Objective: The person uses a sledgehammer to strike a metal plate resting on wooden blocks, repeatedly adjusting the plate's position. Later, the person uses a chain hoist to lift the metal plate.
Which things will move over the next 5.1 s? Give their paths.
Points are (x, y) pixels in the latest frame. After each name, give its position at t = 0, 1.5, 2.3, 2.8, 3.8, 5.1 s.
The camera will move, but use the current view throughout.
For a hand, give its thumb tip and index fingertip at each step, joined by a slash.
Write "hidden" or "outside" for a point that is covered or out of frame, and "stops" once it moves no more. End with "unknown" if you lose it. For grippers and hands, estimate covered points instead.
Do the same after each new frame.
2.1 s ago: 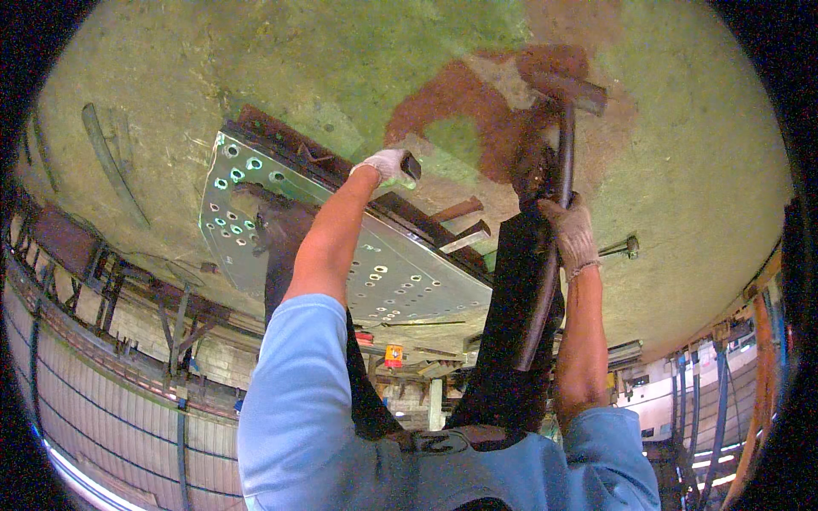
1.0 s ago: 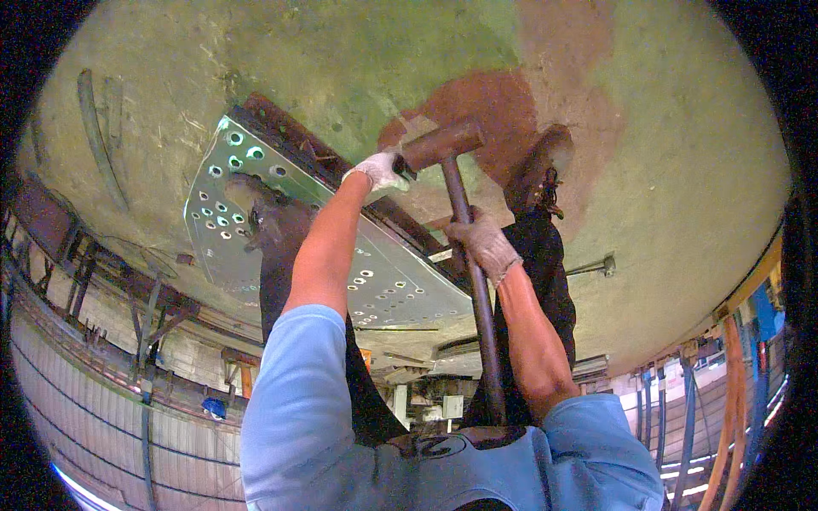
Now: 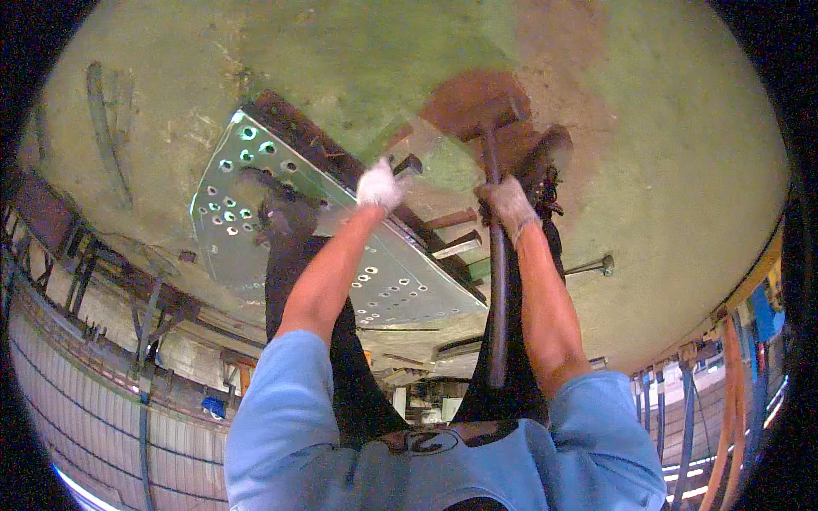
long-handled sledgehammer: (496, 211) (532, 232) (454, 267) hidden (769, 376) (749, 316)
left hand: (413, 181)/(387, 169) (528, 352)/(504, 324) (463, 363)/(446, 344) (727, 369)/(737, 336) (700, 421)/(713, 391) (661, 400)/(669, 348)
right hand: (479, 196)/(484, 200) (521, 195)/(521, 199) (444, 234)/(445, 241) unknown

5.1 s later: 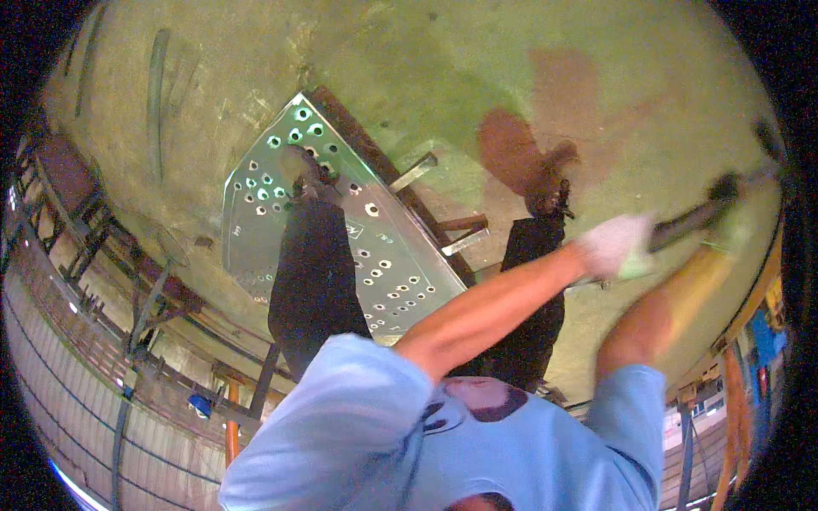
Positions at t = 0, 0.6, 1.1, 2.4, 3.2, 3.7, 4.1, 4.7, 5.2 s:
long-handled sledgehammer: (709, 211) (617, 242) (706, 225) (434, 233) (626, 185) (629, 200) (610, 183) (609, 170) (624, 178)
steel wedge: (465, 241) (465, 241) (465, 241) (465, 241) (465, 241) (465, 241) (465, 241) (459, 242) (510, 313)
left hand: (653, 267)/(647, 235) (567, 330)/(560, 284) (633, 293)/(630, 263) (424, 320)/(419, 308) (654, 276)/(622, 240) (479, 281)/(466, 268) (492, 258)/(486, 267) (472, 230)/(469, 241) (523, 314)/(514, 313)
right hand: (718, 182)/(710, 180) (628, 200)/(618, 203) (710, 197)/(702, 198) (450, 214)/(456, 220) (646, 211)/(638, 192) (657, 256)/(662, 231) (664, 169)/(669, 162) (685, 190)/(690, 176) (669, 161)/(672, 158)

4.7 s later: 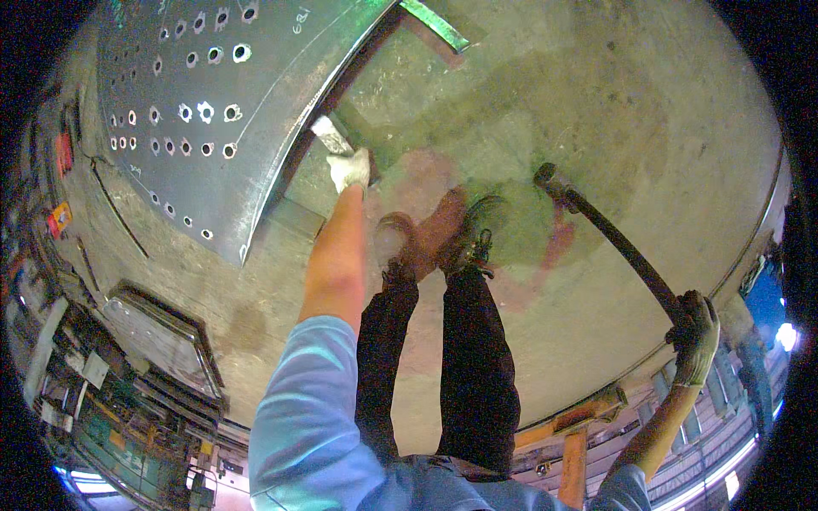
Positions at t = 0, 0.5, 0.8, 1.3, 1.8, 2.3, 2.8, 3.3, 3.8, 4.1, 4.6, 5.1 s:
long-handled sledgehammer: (616, 239) (638, 254) (636, 251) (609, 220) (658, 176) (698, 134) hidden hidden hidden hidden hidden hidden
steel wedge: (337, 143) (319, 278) (274, 358) (333, 177) hidden hidden hidden hidden hidden hidden hidden hidden
left hand: (365, 149)/(339, 158) (334, 293)/(315, 282) (302, 364)/(281, 346) (372, 202)/(335, 198) unknown
right hand: (691, 299)/(686, 297) (680, 275)/(672, 278) (649, 270)/(646, 278) (613, 245)/(612, 241) (675, 173)/(668, 178) (705, 167)/(701, 177) unknown

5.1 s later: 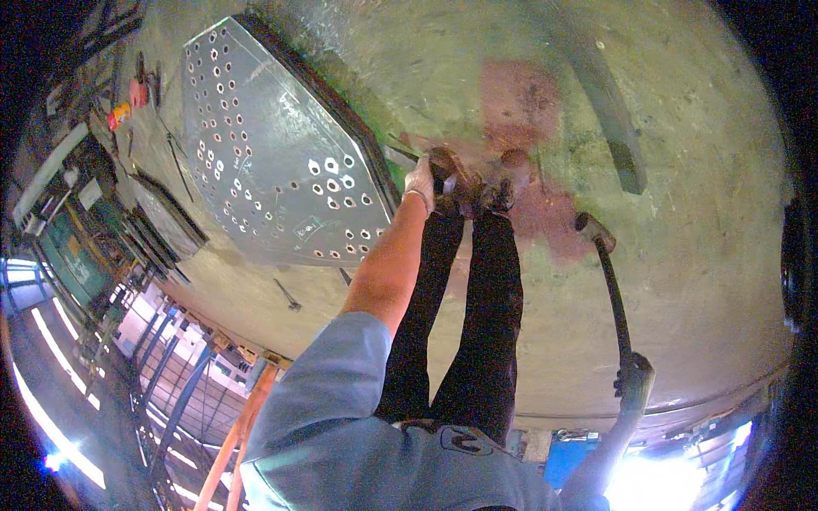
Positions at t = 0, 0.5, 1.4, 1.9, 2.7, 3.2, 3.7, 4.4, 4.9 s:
long-handled sledgehammer: (613, 294) (606, 298) (597, 302) (578, 298) (530, 183) (471, 95) (500, 119) stops
steel wedge: (412, 164) (391, 141) (379, 119) (368, 92) (355, 90) (355, 90) (355, 90) (364, 94) (425, 49)
left hand: (425, 154)/(438, 166) (388, 127)/(400, 135) (386, 103)/(399, 102) (360, 79)/(373, 79) (470, 182)/(469, 193) (434, 216)/(418, 194) (465, 153)/(450, 155) (374, 101)/(369, 88) (442, 72)/(444, 59)
right hand: (629, 357)/(628, 355) (609, 374)/(602, 379) (584, 368)/(588, 373) (558, 362)/(558, 371) (516, 259)/(527, 269) (462, 101)/(459, 93) (512, 96)/(512, 91) (503, 84)/(500, 90) (498, 87)/(496, 95)

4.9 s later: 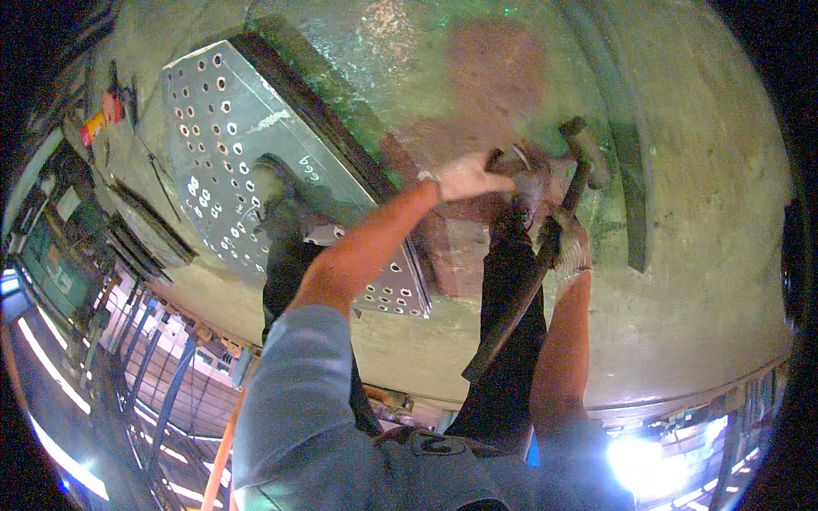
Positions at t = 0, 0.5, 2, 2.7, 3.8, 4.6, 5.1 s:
long-handled sledgehammer: (555, 234) (553, 231) (556, 213) (482, 222) (717, 312) (594, 290) (567, 233)
steel wedge: (501, 164) (405, 147) (394, 153) (390, 156) (377, 177) stops
left hand: (511, 190)/(504, 153) (432, 165)/(427, 133) (410, 165)/(402, 147) (408, 170)/(394, 141) (613, 354)/(611, 330) (506, 397)/(501, 359) (506, 339)/(490, 299)
right hand: (556, 204)/(551, 208) (552, 206)/(546, 203) (540, 199)/(544, 203) (467, 226)/(467, 227) (747, 265)/(741, 267) (608, 239)/(605, 227) (605, 153)/(610, 142)

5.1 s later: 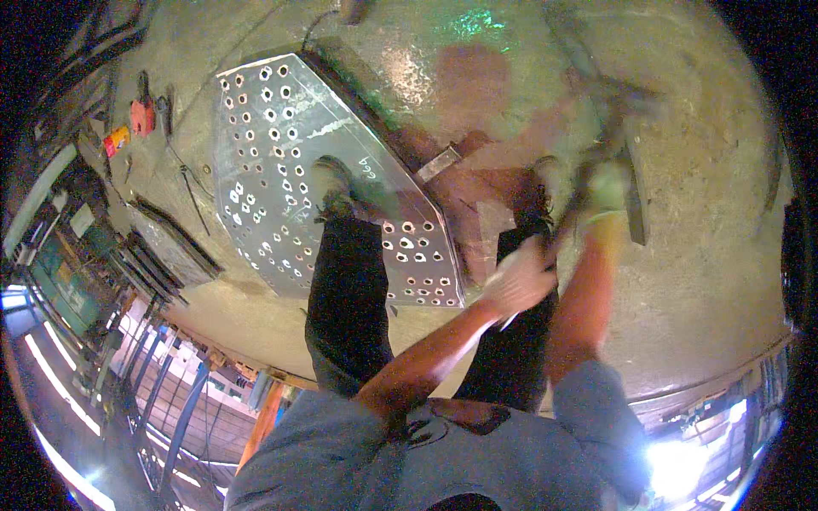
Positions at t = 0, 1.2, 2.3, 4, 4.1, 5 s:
long-handled sledgehammer: (582, 192) (471, 239) (468, 256) (583, 164) stops
left hand: (552, 267)/(536, 244) (464, 311)/(449, 303) (465, 339)/(449, 321) (482, 380)/(481, 378) (486, 379)/(485, 376) (525, 393)/(525, 390)
right hand: (600, 139)/(603, 133) (464, 216)/(466, 209) (470, 234)/(464, 230) (562, 222)/(565, 223) (563, 217)/(566, 217) (566, 304)/(567, 297)

